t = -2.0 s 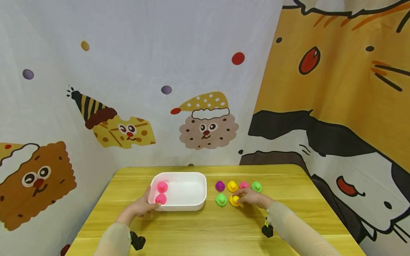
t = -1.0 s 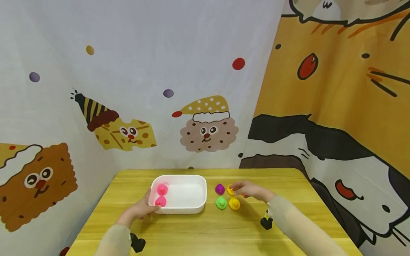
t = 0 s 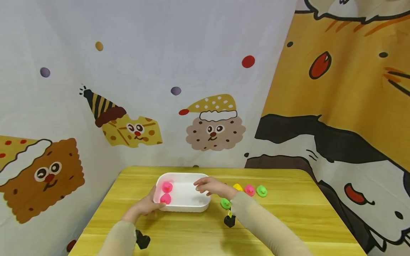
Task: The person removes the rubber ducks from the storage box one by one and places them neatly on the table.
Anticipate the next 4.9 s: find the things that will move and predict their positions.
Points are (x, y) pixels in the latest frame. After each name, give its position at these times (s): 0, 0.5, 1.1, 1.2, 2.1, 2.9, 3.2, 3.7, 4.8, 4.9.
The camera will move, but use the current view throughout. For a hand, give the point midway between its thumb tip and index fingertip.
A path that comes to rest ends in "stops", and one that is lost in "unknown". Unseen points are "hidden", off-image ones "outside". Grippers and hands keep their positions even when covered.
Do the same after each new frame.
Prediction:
pink rubber duck: (166, 199) (166, 199) (166, 199) (166, 199) (166, 199) (165, 200) (165, 200) (166, 200) (175, 197) (177, 197)
right hand: (195, 188) (177, 192) (169, 193) (169, 192) (164, 196) (164, 202) (165, 203) (166, 203) (175, 198) (176, 197)

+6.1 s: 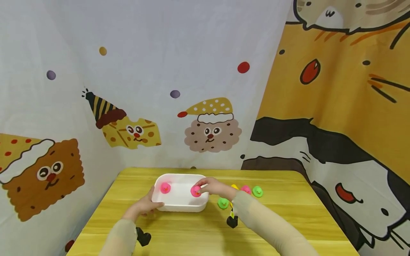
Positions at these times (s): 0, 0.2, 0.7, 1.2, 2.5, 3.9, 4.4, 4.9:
pink rubber duck: (196, 191) (198, 190) (206, 188) (216, 186) (237, 183) (250, 200) (249, 203) (248, 203)
right hand: (196, 191) (198, 190) (207, 188) (217, 186) (240, 183) (252, 199) (251, 203) (250, 204)

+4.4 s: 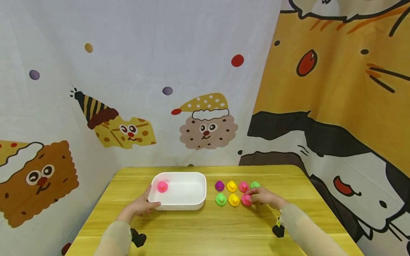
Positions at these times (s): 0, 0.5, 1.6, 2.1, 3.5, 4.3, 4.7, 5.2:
right hand: (249, 199) (248, 200) (248, 195) (238, 185) (183, 178) (168, 184) (163, 184) (161, 186)

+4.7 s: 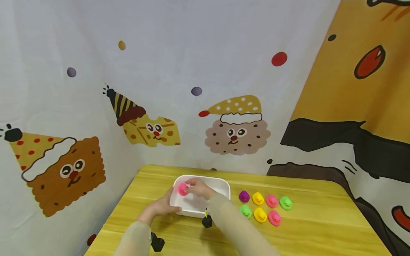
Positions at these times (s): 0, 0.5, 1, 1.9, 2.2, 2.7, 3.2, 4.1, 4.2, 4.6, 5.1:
pink rubber duck: (183, 189) (183, 189) (183, 191) (184, 193) (186, 192) (191, 190) (196, 188) (203, 189) (204, 189) (210, 187) (216, 187)
right hand: (185, 187) (182, 190) (182, 192) (183, 194) (186, 192) (190, 190) (196, 189) (202, 190) (204, 190) (210, 188) (217, 187)

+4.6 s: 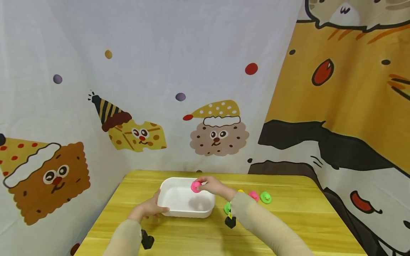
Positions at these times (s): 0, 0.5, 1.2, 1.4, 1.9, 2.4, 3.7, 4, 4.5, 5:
pink rubber duck: (196, 186) (202, 185) (215, 185) (218, 186) (223, 187) (236, 187) (251, 185) (253, 186) (257, 188) (261, 190)
right hand: (196, 187) (202, 185) (215, 185) (218, 186) (225, 187) (238, 186) (254, 185) (255, 185) (259, 188) (263, 190)

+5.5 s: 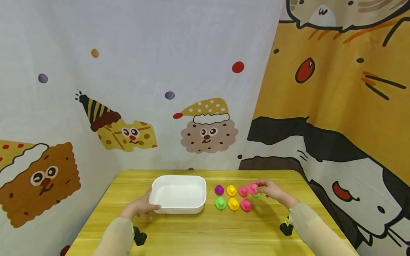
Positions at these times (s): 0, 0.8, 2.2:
pink rubber duck: (253, 188) (258, 199) (259, 205)
right hand: (255, 188) (261, 199) (261, 206)

